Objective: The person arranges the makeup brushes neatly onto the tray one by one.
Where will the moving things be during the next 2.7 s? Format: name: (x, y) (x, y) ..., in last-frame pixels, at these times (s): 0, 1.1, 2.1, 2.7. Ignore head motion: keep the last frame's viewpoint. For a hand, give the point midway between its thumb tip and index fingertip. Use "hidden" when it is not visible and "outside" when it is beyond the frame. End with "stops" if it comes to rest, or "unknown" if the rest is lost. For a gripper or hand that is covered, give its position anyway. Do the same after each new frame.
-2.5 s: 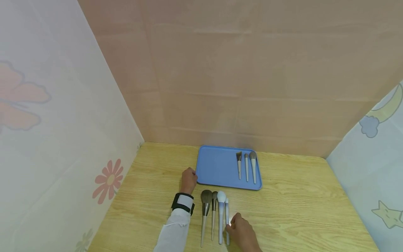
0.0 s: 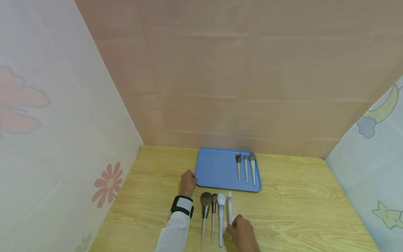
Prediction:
slim white-bristled makeup brush: (230, 216) (233, 190) (233, 180) (234, 173)
right hand: (235, 230) (238, 206) (237, 194) (237, 187)

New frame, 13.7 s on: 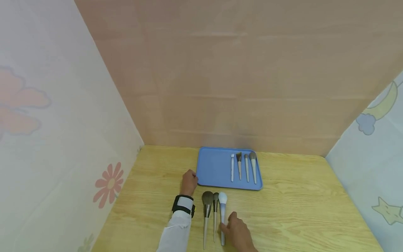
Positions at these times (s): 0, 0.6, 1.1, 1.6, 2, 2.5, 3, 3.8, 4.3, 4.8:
large white-bristled makeup brush: (222, 217) (222, 217) (223, 217) (223, 218) (224, 217) (225, 214) (226, 206) (227, 192) (229, 187) (230, 180)
right hand: (229, 227) (228, 230) (227, 233) (227, 233) (228, 231) (229, 228) (230, 222) (231, 206) (233, 202) (233, 194)

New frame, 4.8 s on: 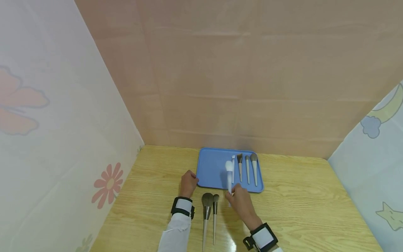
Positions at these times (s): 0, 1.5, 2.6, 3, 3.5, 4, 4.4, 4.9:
large white-bristled makeup brush: (230, 182) (230, 167) (227, 165) stops
right hand: (233, 196) (233, 179) (230, 176) stops

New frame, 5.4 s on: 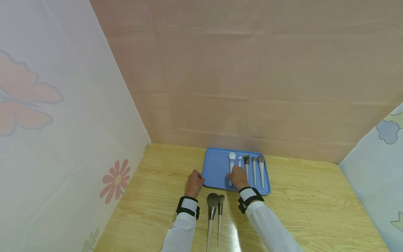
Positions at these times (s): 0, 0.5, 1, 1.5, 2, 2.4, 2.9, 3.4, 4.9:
right hand: (232, 178) (233, 178) (232, 179) (232, 180) (233, 179) (236, 178) (239, 184) (238, 196) (224, 234)

